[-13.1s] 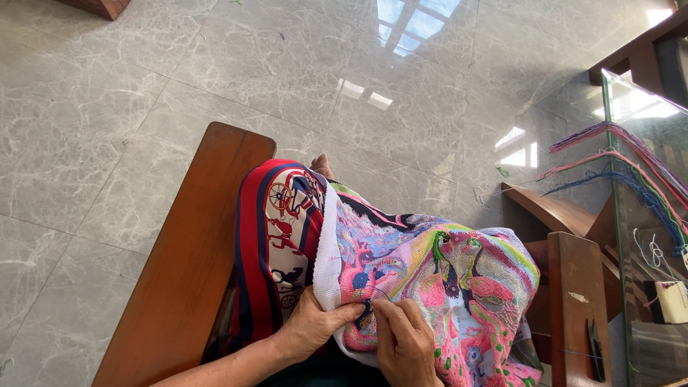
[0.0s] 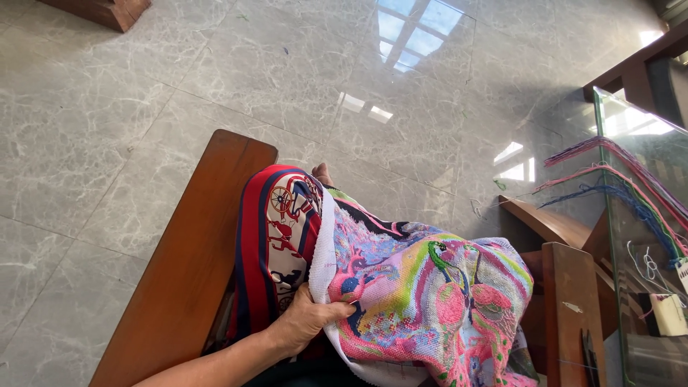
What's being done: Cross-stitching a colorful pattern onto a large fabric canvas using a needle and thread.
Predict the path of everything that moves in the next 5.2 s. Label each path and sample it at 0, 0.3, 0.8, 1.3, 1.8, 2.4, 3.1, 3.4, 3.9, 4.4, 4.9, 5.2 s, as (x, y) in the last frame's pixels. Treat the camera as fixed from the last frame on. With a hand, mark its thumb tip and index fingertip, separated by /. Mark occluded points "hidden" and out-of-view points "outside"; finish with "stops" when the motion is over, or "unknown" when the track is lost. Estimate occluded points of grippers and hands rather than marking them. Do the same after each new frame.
colorful cross-stitch canvas: (428, 298) (427, 298) (425, 289) (425, 299) (405, 295) (420, 283) stops
needle with dark thread: hidden hidden (369, 311) (348, 309) (384, 260) (356, 299) (357, 300) (356, 300) (357, 296) (357, 299) (360, 301) (362, 304)
left hand: (355, 308)/(355, 282) (354, 309)/(352, 282) (357, 313)/(359, 289) (361, 314)/(357, 305) (355, 309)/(353, 279) (356, 300)/(356, 288) (357, 302)/(357, 284) (358, 302)/(358, 283) (353, 295)/(358, 275) (354, 298)/(360, 275) (357, 299)/(360, 279) (359, 310)/(362, 282)

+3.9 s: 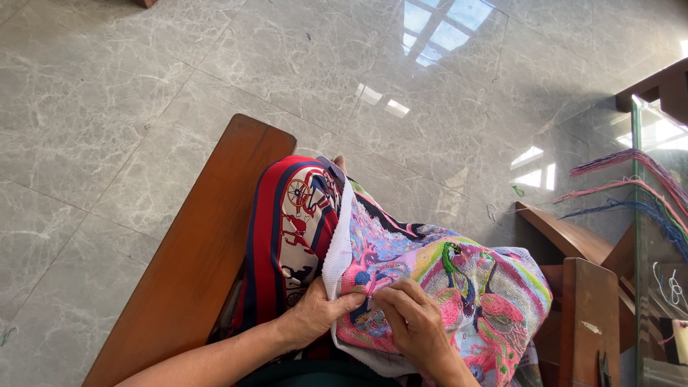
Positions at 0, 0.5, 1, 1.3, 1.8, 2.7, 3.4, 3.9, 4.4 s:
needle with dark thread: (370, 296) (370, 299) (372, 301) (375, 304) (358, 305) hidden (377, 306) (374, 309) hidden
left hand: (365, 294)/(371, 273) (366, 297)/(373, 273) (369, 298)/(374, 277) (371, 310)/(376, 281) (375, 314)/(373, 296) (371, 314)/(374, 284) (371, 314)/(371, 283) (370, 313)/(371, 293) (380, 301)/(379, 264)
right hand: (379, 298)/(374, 297) (378, 300)/(375, 297) (376, 303)/(383, 303) (384, 301)/(385, 298) (369, 308)/(366, 301) (341, 335)/(336, 337) (388, 310)/(383, 303) (380, 308)/(377, 302) unknown

